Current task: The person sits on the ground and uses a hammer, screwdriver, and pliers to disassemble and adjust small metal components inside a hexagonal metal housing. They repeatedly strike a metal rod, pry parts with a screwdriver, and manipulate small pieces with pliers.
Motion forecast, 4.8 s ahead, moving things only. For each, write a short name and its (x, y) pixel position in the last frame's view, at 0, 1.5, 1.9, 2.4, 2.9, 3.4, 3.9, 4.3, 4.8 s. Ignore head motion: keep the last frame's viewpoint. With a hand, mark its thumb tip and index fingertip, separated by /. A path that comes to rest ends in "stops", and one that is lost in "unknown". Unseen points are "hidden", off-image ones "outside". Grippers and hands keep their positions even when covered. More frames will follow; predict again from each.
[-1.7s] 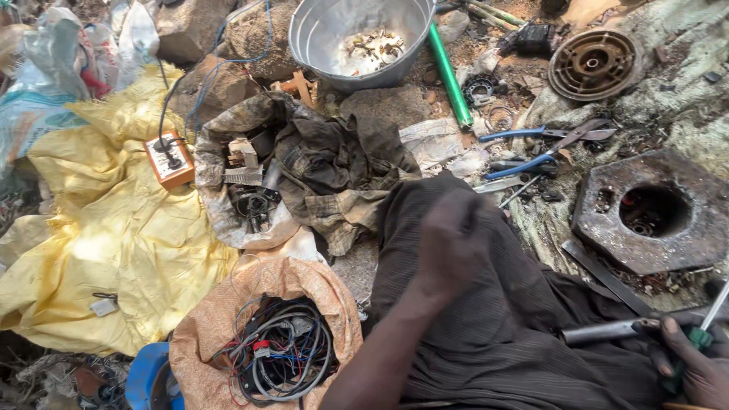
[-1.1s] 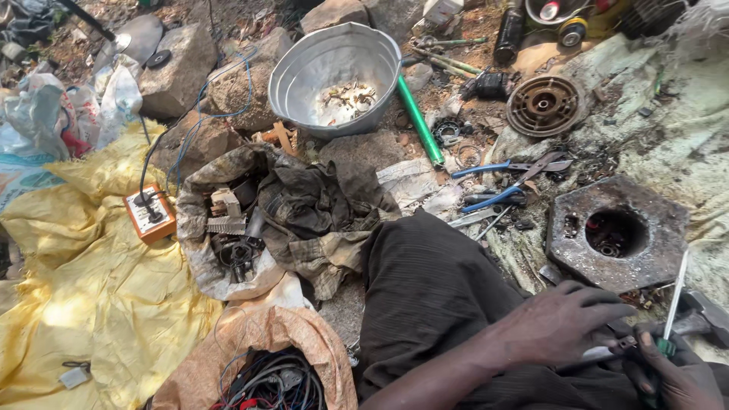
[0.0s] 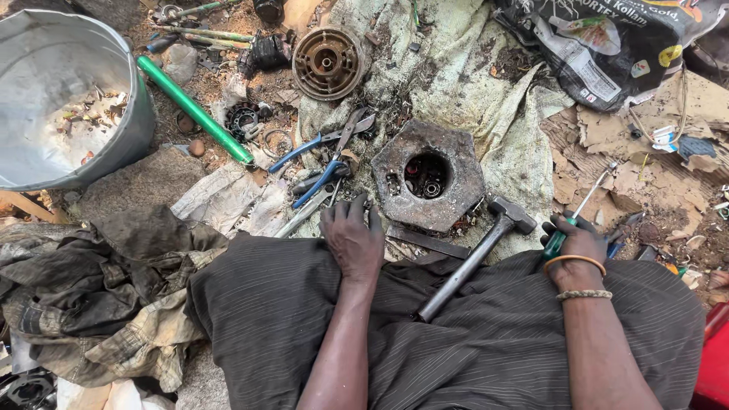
steel hammer: (476, 254) (455, 229) (454, 223) (455, 218) (488, 243) (482, 245) stops
green-handled screwdriver: (573, 216) (583, 187) stops
left hand: (382, 209)/(372, 203) (422, 204)/(415, 195) (422, 198)/(415, 190) (419, 195)/(411, 185) (416, 195)/(411, 187) (424, 196)/(415, 182) (429, 171)/(418, 161) (425, 158)/(414, 154) (425, 168)/(411, 166)
right hand: (560, 219)/(564, 211) (437, 246)/(463, 207) (440, 243)/(462, 204) (436, 229)/(458, 193) (485, 218)/(484, 215) (577, 187)/(594, 180) (619, 133)/(625, 126) (615, 121)/(628, 123) (596, 149)/(590, 147)

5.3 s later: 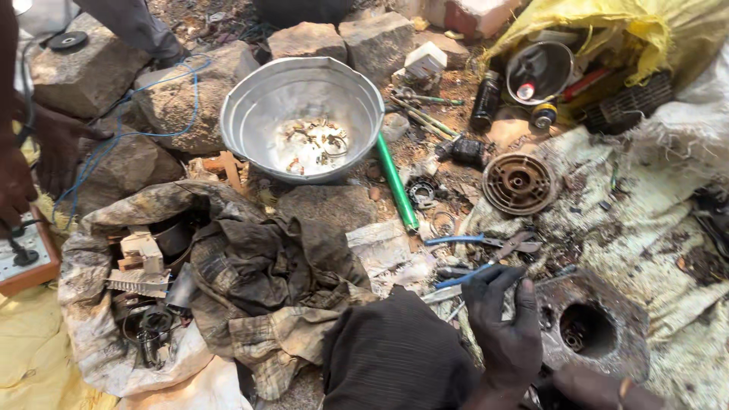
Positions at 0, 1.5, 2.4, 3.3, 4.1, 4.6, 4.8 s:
green-handled screwdriver: outside outside outside (656, 397) (641, 385) (612, 349) (612, 348)
left hand: (525, 286)/(520, 276) (559, 330)/(553, 318) (568, 381)/(577, 361) (559, 365)/(588, 372) (561, 362)/(565, 365) (567, 361)/(561, 368) (571, 357)/(564, 361)
right hand: outside outside outside outside outside/(666, 401) (650, 399)/(669, 407) (662, 407)/outside

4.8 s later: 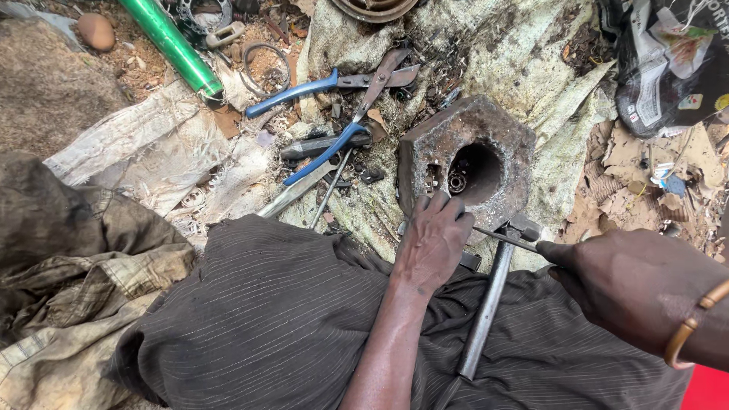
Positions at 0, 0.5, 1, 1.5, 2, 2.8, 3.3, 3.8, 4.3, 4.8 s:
steel hammer: (493, 292) (493, 292) (493, 292) (493, 292) (493, 292) (493, 292) (489, 297) (513, 293) (509, 311) (509, 316)
green-handled screwdriver: (533, 247) (541, 282) (603, 250) (587, 252) stops
small dark metal component: hidden hidden (481, 260) (484, 269) (492, 254) (517, 298) hidden hidden hidden hidden
left hand: (469, 227)/(462, 233) (458, 236)/(460, 233) (490, 270)/(490, 247) (488, 282)/(484, 262) (498, 273)/(495, 253) (513, 314)/(520, 295) (471, 247)/(475, 239) (465, 251)/(460, 237) stops
right hand: (566, 278)/(577, 277) (556, 297)/(551, 272) (595, 261)/(600, 240) (560, 248)/(567, 234) (477, 269)/(475, 254) (511, 301)/(516, 282) (480, 307)/(505, 275) (509, 278)/(501, 271) (493, 336)/(520, 297) (493, 333)/(523, 297)

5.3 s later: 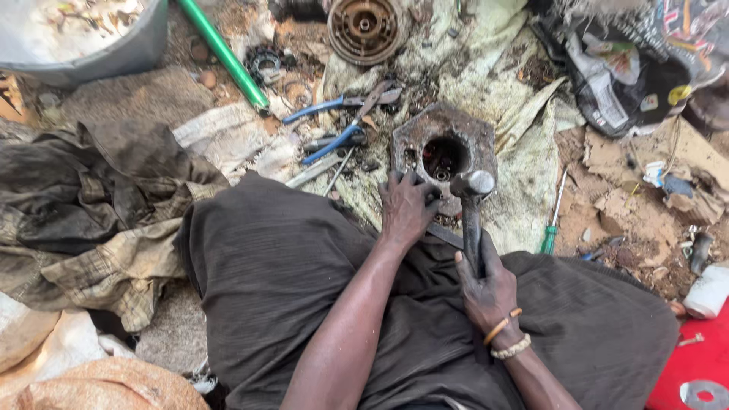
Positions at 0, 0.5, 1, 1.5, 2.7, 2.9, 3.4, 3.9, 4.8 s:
steel hammer: (472, 239) (495, 240) (515, 248) (480, 259) (468, 258) stops
left hand: (441, 204)/(436, 191) (441, 206)/(436, 194) (438, 207)/(434, 194) (443, 204)/(444, 192) (303, 118)/(299, 118) (310, 116)/(311, 123) (354, 149)/(355, 143) (376, 190)/(372, 174) (389, 198)/(387, 186)
right hand: (459, 258)/(485, 228) (477, 254)/(509, 227) (512, 235)/(508, 231) (469, 256)/(472, 248) (543, 198)/(541, 200) (535, 196)/(536, 197) (671, 329)/(680, 330) (593, 252)/(602, 259) (638, 201)/(620, 193)

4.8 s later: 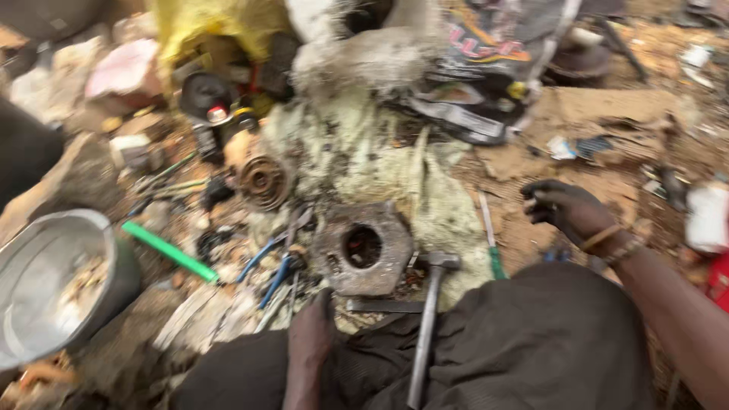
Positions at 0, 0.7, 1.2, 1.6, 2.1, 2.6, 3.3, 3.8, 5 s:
blue-handled combination pliers: (558, 249) (558, 249) (558, 249) (558, 249) (548, 255) (499, 268) (410, 293) (389, 335) (387, 358)
small dark metal component: hidden hidden hidden hidden hidden hidden (330, 306) (350, 322) hidden
left hand: (331, 303)/(329, 291) (172, 322)/(174, 309) (189, 314)/(192, 298) (249, 293)/(251, 292) (251, 282)/(248, 281) (279, 277)/(274, 274) (333, 317)/(326, 300) (352, 335)/(346, 314) (339, 342)/(360, 343)
right hand: (538, 191)/(523, 190) (106, 263)/(64, 231) (353, 253)/(358, 245) (536, 225)/(550, 219) (549, 237)/(572, 238) unknown

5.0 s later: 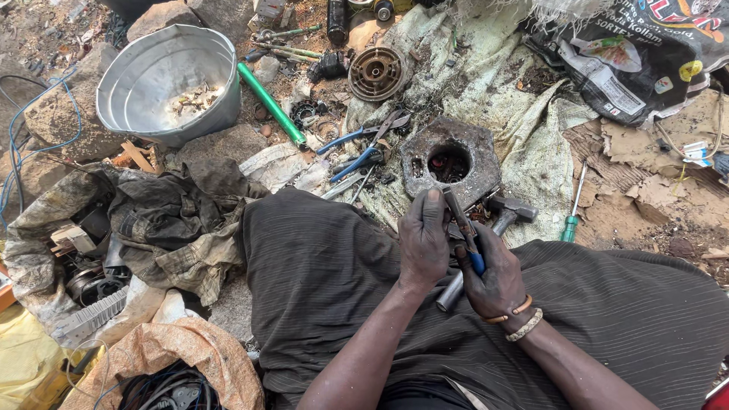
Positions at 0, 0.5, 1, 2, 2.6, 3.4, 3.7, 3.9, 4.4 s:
blue-handled combination pliers: (466, 233) (473, 234) (473, 241) (478, 238) (477, 231) (478, 238) (488, 241) (475, 235) (458, 233)
small dark metal component: hidden hidden hidden (449, 205) (452, 205) (459, 228) (461, 237) (452, 219) hidden
left hand: (438, 194)/(446, 211) (440, 193)/(443, 219) (448, 208)/(441, 212) (438, 211)/(442, 184) (450, 214)/(445, 188) (459, 209)/(458, 214) (450, 216)/(468, 234) (461, 223)/(448, 195) (426, 209)/(426, 190)
right hand: (458, 248)/(469, 221) (469, 241)/(479, 213) (460, 251)/(464, 224) (465, 255)/(465, 213) (466, 251)/(469, 213) (468, 246)/(472, 223) (482, 245)/(484, 217) (472, 241)/(472, 216) (446, 253)/(448, 235)

